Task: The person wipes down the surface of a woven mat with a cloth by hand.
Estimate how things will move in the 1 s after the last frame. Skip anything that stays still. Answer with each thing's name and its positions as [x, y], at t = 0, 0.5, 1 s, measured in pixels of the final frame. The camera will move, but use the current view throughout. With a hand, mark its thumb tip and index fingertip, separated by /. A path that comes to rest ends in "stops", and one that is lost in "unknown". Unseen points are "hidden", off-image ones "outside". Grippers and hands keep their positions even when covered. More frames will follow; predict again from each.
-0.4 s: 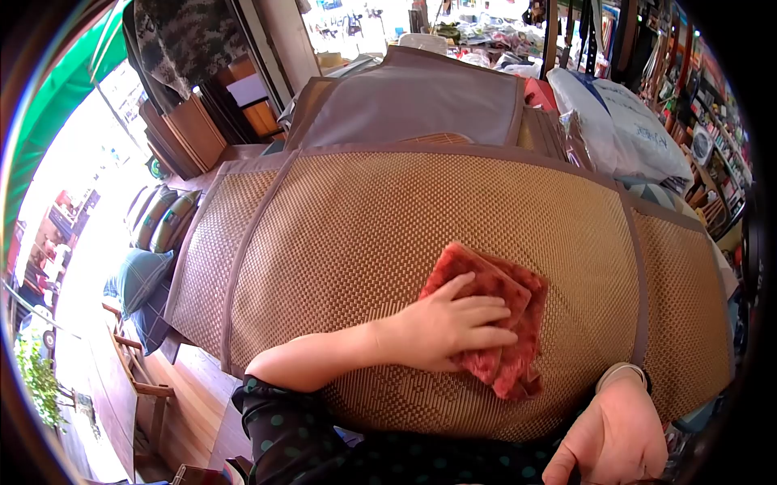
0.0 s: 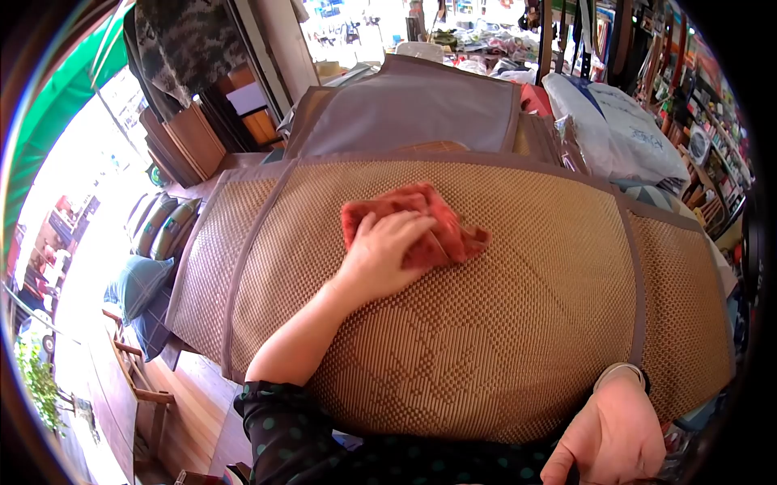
red cleaning cloth: [410, 227] [437, 246] [484, 317]
left hand: [428, 269]/[436, 227] [440, 284]/[456, 244] [462, 359]/[502, 333]

